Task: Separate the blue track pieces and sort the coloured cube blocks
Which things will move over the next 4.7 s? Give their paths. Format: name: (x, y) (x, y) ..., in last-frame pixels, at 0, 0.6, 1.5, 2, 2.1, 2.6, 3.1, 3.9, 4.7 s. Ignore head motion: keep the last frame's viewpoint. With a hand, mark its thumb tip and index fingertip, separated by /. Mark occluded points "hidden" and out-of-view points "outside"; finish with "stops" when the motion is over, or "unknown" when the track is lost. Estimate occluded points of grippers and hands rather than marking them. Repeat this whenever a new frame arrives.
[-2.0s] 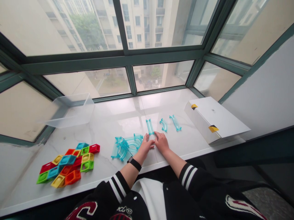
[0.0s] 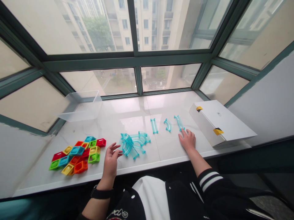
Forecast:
wavy blue track piece: hidden hidden (133, 146) (136, 145) (136, 146) (136, 148) (139, 149) (140, 152) (147, 154)
left hand: (119, 149)/(116, 144) (119, 148)/(116, 144) (120, 151)/(118, 147) (131, 154)/(130, 150) (131, 155)/(130, 149) (132, 153)/(131, 156) (131, 153)/(132, 150) (135, 155)/(133, 152) (138, 161)/(139, 150)
right hand: (180, 134)/(182, 129) (180, 135)/(182, 129) (143, 156)/(141, 147) (144, 149)/(141, 148) (143, 149)/(141, 148) (142, 149)/(141, 150) (147, 152)/(145, 154) (148, 156)/(147, 159) (158, 158)/(154, 149)

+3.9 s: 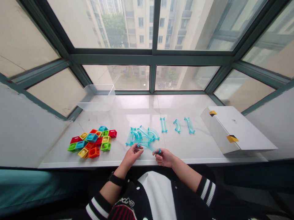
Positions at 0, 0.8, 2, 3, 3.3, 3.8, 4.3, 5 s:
wavy blue track piece: (148, 147) (156, 150) (190, 123) stops
left hand: (144, 149)/(141, 146) (147, 155)/(147, 145) (125, 147)/(123, 154) (126, 147)/(125, 152) stops
right hand: (156, 152)/(154, 155) (166, 156)/(163, 146) (190, 126)/(194, 126) (189, 129)/(194, 128) (189, 131)/(194, 128) (189, 131)/(194, 128) (189, 132)/(194, 129) (172, 140)/(171, 139)

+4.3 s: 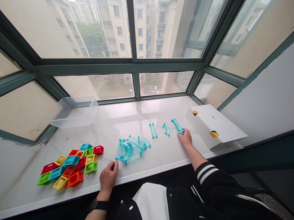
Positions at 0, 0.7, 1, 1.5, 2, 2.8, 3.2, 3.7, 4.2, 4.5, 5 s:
straight blue track piece: (135, 144) (135, 144) (135, 144) (137, 143) (136, 145) (136, 147) (139, 142) (147, 140) (150, 139) (154, 133) (154, 129)
straight blue track piece: hidden (129, 157) (129, 157) (129, 157) (129, 158) (129, 160) (124, 160) (120, 161) (142, 155) (149, 150) (148, 158)
left hand: (116, 162)/(117, 168) (117, 163)/(117, 169) (117, 162)/(117, 169) (117, 162)/(117, 169) (121, 162)/(119, 163) (122, 164)/(121, 165) (117, 166)/(116, 167) (112, 152)/(113, 148) (151, 150)/(149, 143) (157, 149)/(156, 141) (158, 140)/(153, 136)
right hand: (178, 133)/(182, 129) (163, 145)/(163, 144) (144, 151)/(142, 144) (145, 149)/(141, 145) (145, 145)/(143, 143) (144, 148)/(143, 147) (147, 145)/(147, 143) (156, 145)/(155, 142) (157, 144)/(158, 141) (159, 139)/(160, 138) (159, 134)/(158, 134)

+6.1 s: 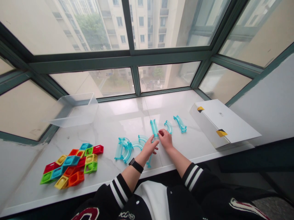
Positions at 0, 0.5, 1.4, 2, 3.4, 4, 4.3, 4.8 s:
straight blue track piece: (149, 159) (149, 159) (149, 159) (149, 159) (130, 160) (138, 155) stops
left hand: (159, 140)/(154, 135) (159, 140)/(153, 134) (159, 140)/(153, 134) (159, 140)/(153, 135) (124, 148)/(124, 144) (127, 150)/(128, 147) (129, 152)/(130, 147) (127, 152)/(126, 148)
right hand: (159, 133)/(159, 133) (159, 133)/(158, 132) (159, 135)/(159, 132) (160, 135)/(159, 133) (161, 142)/(160, 139) (146, 158)/(144, 156) (150, 153)/(148, 152) (150, 155)/(148, 147)

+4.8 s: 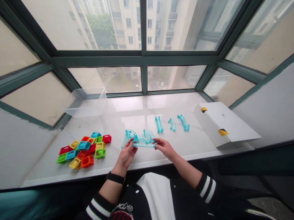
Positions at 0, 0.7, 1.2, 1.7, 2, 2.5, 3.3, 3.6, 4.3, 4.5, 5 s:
straight blue track piece: (144, 144) (144, 147) (154, 131) (160, 122) stops
left hand: (133, 142)/(133, 139) (133, 141)/(134, 138) (154, 145)/(152, 137) (162, 137)/(160, 129) (162, 136)/(160, 129) (162, 136)/(159, 129) (162, 136)/(159, 129) (162, 136)/(159, 129) (125, 136)/(125, 133) (123, 142)/(122, 139) (128, 145)/(129, 145)
right hand: (155, 146)/(153, 140) (154, 151)/(153, 149) (160, 139)/(161, 140) (164, 128)/(165, 130) (163, 127)/(164, 129) (163, 128)/(163, 129) (163, 128)/(163, 129) (163, 128)/(163, 129) (166, 137)/(165, 135) (166, 137)/(164, 136) (165, 138)/(163, 137)

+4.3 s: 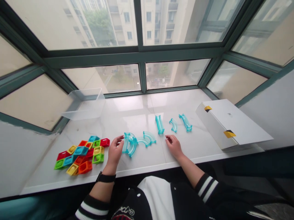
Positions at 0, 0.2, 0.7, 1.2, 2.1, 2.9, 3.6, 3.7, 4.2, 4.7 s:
curved blue track piece: (134, 144) (134, 144) (134, 144) (132, 147) (145, 143) (173, 130) (174, 125) stops
left hand: (123, 141)/(123, 137) (121, 146)/(120, 142) (127, 149)/(128, 149) (124, 146)/(124, 147) (145, 150)/(145, 147) (156, 155)/(159, 148) (174, 146)/(174, 140) (174, 144)/(174, 138) (175, 140)/(176, 135) (174, 141)/(175, 133)
right hand: (167, 139)/(165, 137) (167, 140)/(164, 138) (166, 140)/(164, 140) (166, 140)/(163, 140) (153, 154)/(150, 146) (174, 139)/(174, 136) (179, 132)/(176, 130) (178, 131)/(176, 130) (177, 131)/(174, 129) (177, 131)/(174, 128)

